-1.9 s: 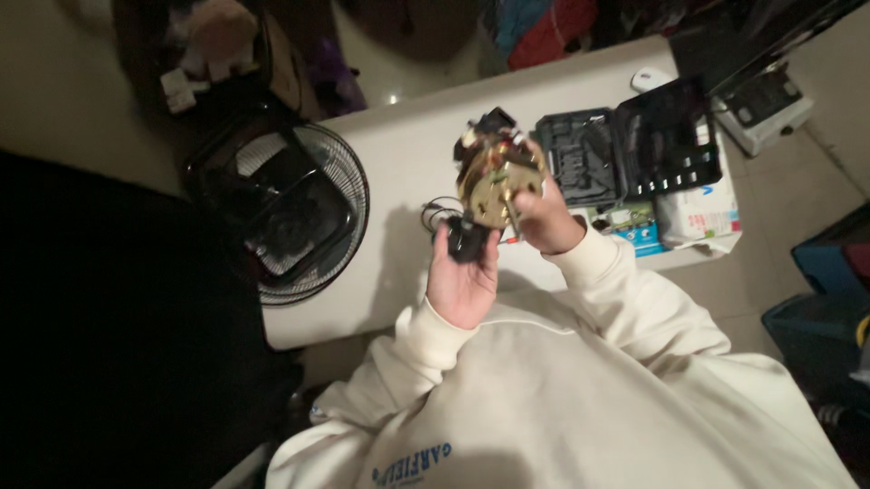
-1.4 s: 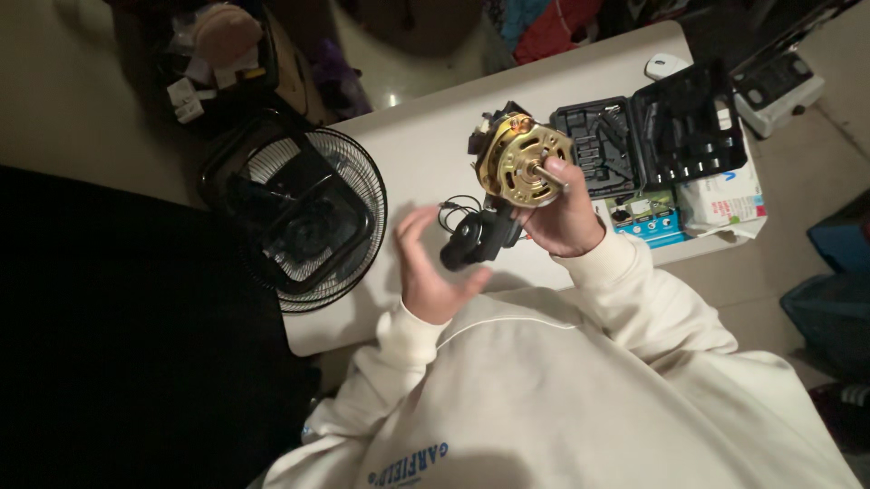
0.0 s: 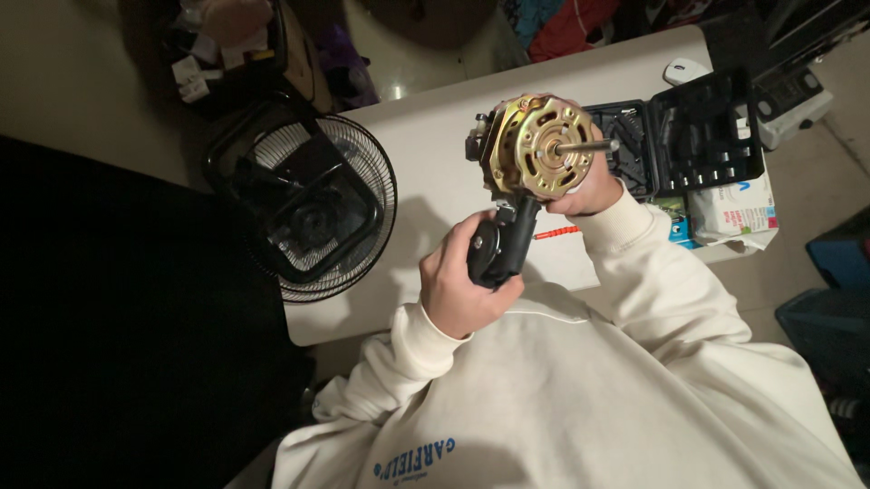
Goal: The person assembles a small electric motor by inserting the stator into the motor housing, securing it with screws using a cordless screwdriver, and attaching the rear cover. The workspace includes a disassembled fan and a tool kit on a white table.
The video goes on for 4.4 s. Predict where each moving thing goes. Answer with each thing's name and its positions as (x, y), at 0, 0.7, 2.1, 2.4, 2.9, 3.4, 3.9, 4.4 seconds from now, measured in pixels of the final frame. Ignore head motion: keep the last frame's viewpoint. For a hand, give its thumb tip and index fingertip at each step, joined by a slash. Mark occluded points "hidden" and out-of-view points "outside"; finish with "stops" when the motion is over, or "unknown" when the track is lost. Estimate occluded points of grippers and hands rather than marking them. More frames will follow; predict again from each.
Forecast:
brass fan motor with black neck and cord: (533, 152) (552, 160) (576, 176) (574, 179) (559, 171) (546, 176) (546, 171) (569, 184)
left hand: (513, 266)/(487, 211) (520, 274)/(490, 226) (523, 296)/(497, 242) (518, 295)/(496, 243) (509, 279)/(472, 236) (473, 265)/(466, 214) (423, 225)/(469, 215) (481, 270)/(473, 221)
right hand: (556, 211)/(534, 104) (574, 221)/(575, 109) (548, 226)/(586, 125) (549, 224)/(580, 126) (549, 220)/(567, 134) (550, 232)/(537, 146) (551, 184)/(541, 156) (548, 196)/(548, 178)

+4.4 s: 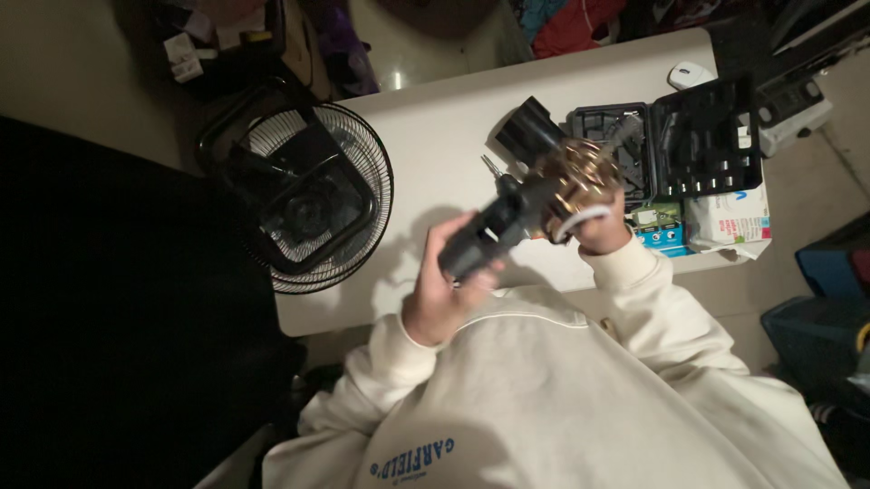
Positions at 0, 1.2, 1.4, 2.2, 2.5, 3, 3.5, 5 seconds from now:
brass fan motor with black neck and cord: (574, 187) (591, 234) (588, 233) (505, 164) (496, 170) (491, 173) (494, 187) (506, 186)
left hand: (482, 272)/(475, 221) (469, 297)/(462, 300) (463, 294)/(460, 298) (458, 246)/(440, 210) (464, 261)/(445, 228) (452, 269)/(416, 200) (452, 289)/(443, 212) (439, 283)/(432, 250)
right hand: (550, 197)/(552, 179) (608, 252)/(625, 189) (601, 244)/(622, 186) (502, 219)/(514, 106) (495, 201)/(485, 104) (497, 199)/(468, 108) (501, 222)/(458, 135) (512, 227)/(486, 134)

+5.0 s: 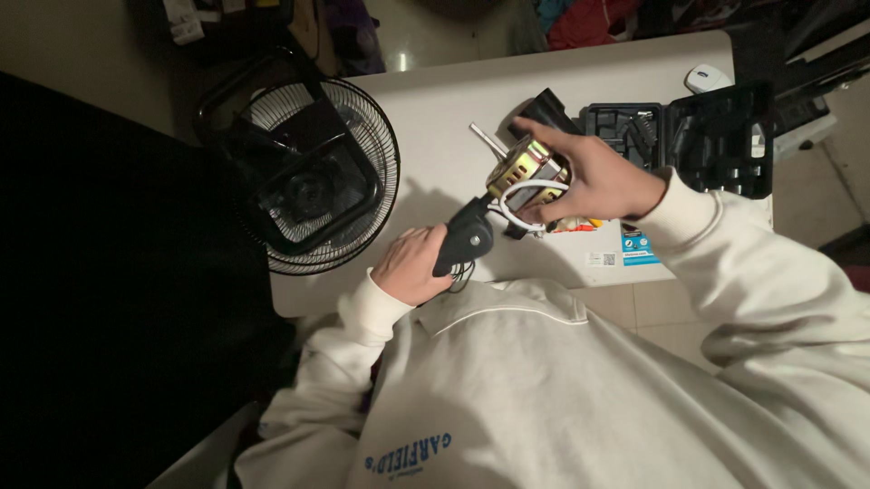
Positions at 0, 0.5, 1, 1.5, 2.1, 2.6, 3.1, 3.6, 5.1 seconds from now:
brass fan motor with black neck and cord: (527, 178) (518, 168) (515, 165) (515, 188) (517, 186) (514, 171) (510, 170) (525, 177) (551, 213)
left hand: (447, 271)/(442, 236) (446, 260)/(434, 227) (452, 253)/(436, 226) (435, 271)/(428, 242) (438, 272)/(432, 241) (471, 260)/(445, 228) (430, 222)/(465, 229) (441, 228)/(475, 250) (461, 314)/(461, 326)
right hand: (532, 221)/(514, 121) (519, 211)/(514, 103) (508, 209)/(519, 106) (522, 231)/(498, 126) (527, 234)/(497, 122) (522, 222)/(500, 109) (508, 198)/(503, 127) (524, 193)/(520, 137) (503, 256)/(503, 210)

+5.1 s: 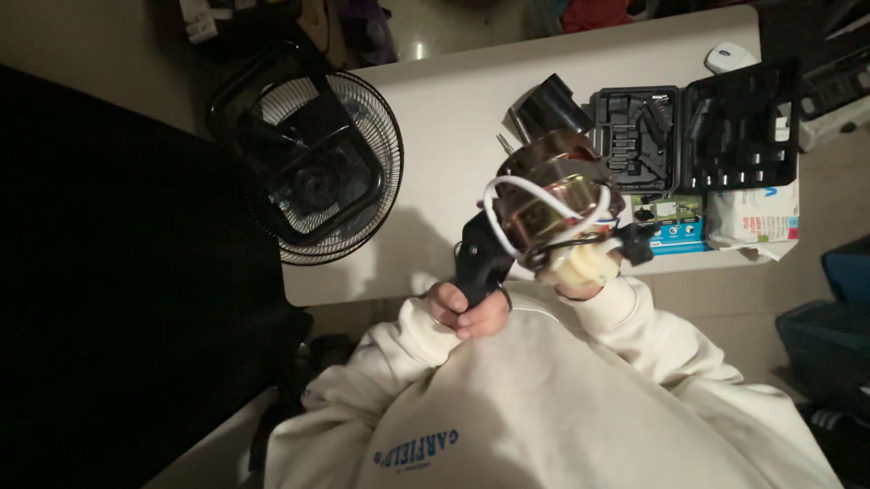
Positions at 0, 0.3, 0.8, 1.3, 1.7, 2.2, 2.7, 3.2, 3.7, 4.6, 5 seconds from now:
brass fan motor with black neck and cord: (551, 204) (536, 202) (531, 162) (541, 149) (524, 153) (501, 178) (497, 203) (484, 211) (499, 193) (516, 178) (516, 178)
left hand: (458, 306)/(458, 318) (456, 296)/(452, 310) (476, 276)/(495, 326) (479, 230)/(519, 277) (481, 235)/(513, 262) (476, 248)/(499, 266) (471, 265)/(475, 257) (480, 250)/(465, 226) (483, 223)/(454, 200) (453, 232)/(456, 222) (371, 212)/(358, 196)
right hand: (504, 248)/(503, 201) (509, 236)/(515, 187) (511, 234)/(503, 192) (527, 176)/(504, 186) (520, 182)/(490, 201) (508, 198)/(481, 217) (477, 233)/(476, 223) (483, 266)/(487, 239) (519, 285)/(504, 273) (499, 231)/(498, 221) (472, 236)/(470, 225)

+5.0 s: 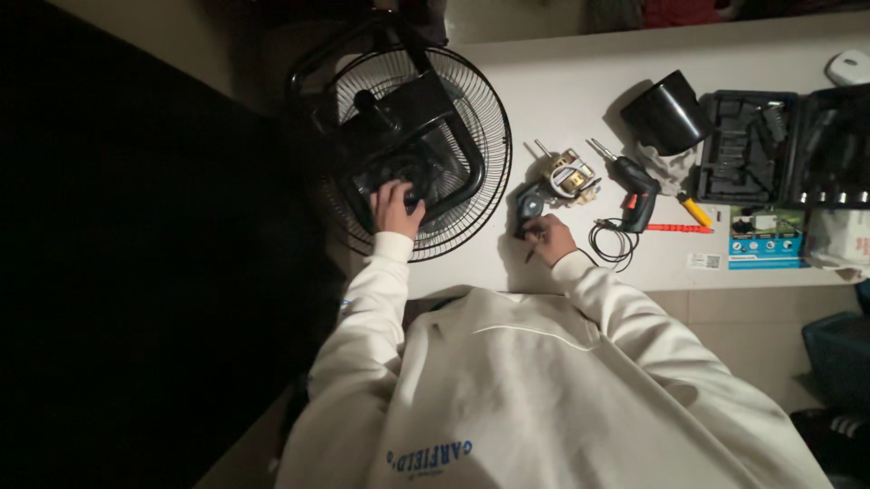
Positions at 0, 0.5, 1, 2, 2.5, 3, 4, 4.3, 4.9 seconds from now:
brass fan motor with black neck and cord: (567, 177) (567, 177) (567, 177) (567, 177) (567, 177) (556, 169) (546, 172) (569, 172) (567, 190)
black plastic motor cover: (666, 114) (666, 114) (666, 114) (666, 114) (666, 114) (666, 114) (742, 155) (746, 191) (705, 237)
black fan base frame: (385, 120) (395, 122) (418, 100) (407, 112) (375, 118) stops
left hand: (422, 201)/(411, 183) (404, 114)/(382, 101) (420, 100)/(405, 83) (415, 114)/(405, 97) (483, 176)/(445, 148) (575, 194)/(547, 182) (559, 217)/(544, 190) (585, 247)/(564, 199) (595, 277)/(573, 227)
right hand: (524, 234)/(522, 222) (551, 243)/(552, 232) (542, 235)/(565, 221) (556, 204)/(577, 196) (613, 200)/(611, 195) (658, 177)/(681, 163) (821, 169)/(772, 113) (816, 224)/(802, 141) (694, 285)/(784, 211)

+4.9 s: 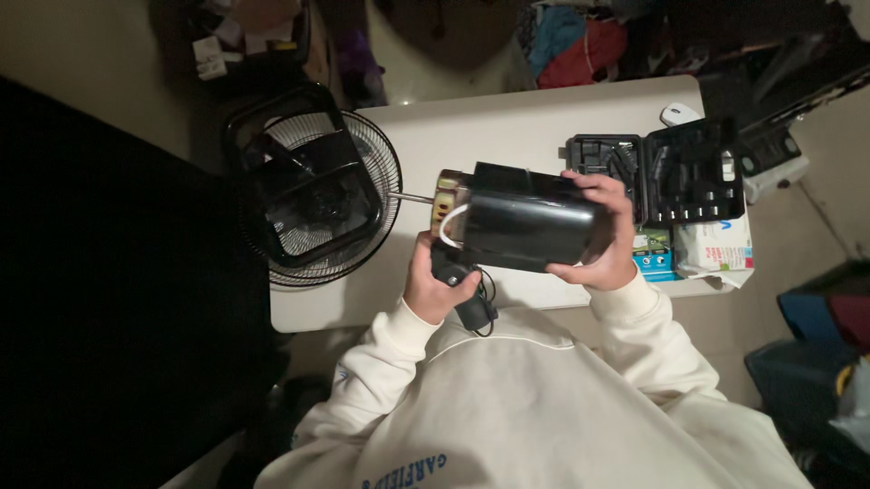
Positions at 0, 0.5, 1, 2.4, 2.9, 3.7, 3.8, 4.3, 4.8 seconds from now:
brass fan motor with black neck and cord: (453, 208) hidden hidden hidden hidden (430, 223) (474, 208) (543, 191) (535, 202)
black plastic motor cover: (533, 217) (502, 245) (505, 267) (478, 230) (484, 210) (497, 207) (513, 203) (571, 208) (550, 208)
left hand: (477, 277)/(453, 233) (499, 292)/(456, 231) (494, 282)/(479, 244) (452, 239)/(452, 220) (449, 227)/(454, 209) (414, 214)/(426, 199) (471, 238)/(416, 200) (495, 277)/(448, 219) (493, 274)/(469, 210)
right hand: (545, 266)/(586, 192) (523, 298)/(575, 226) (535, 322)/(584, 265) (519, 284)/(552, 232) (498, 272)/(555, 197) (523, 266)/(577, 181) (519, 256)/(585, 165) (540, 238)/(573, 160) (528, 246)/(548, 153)

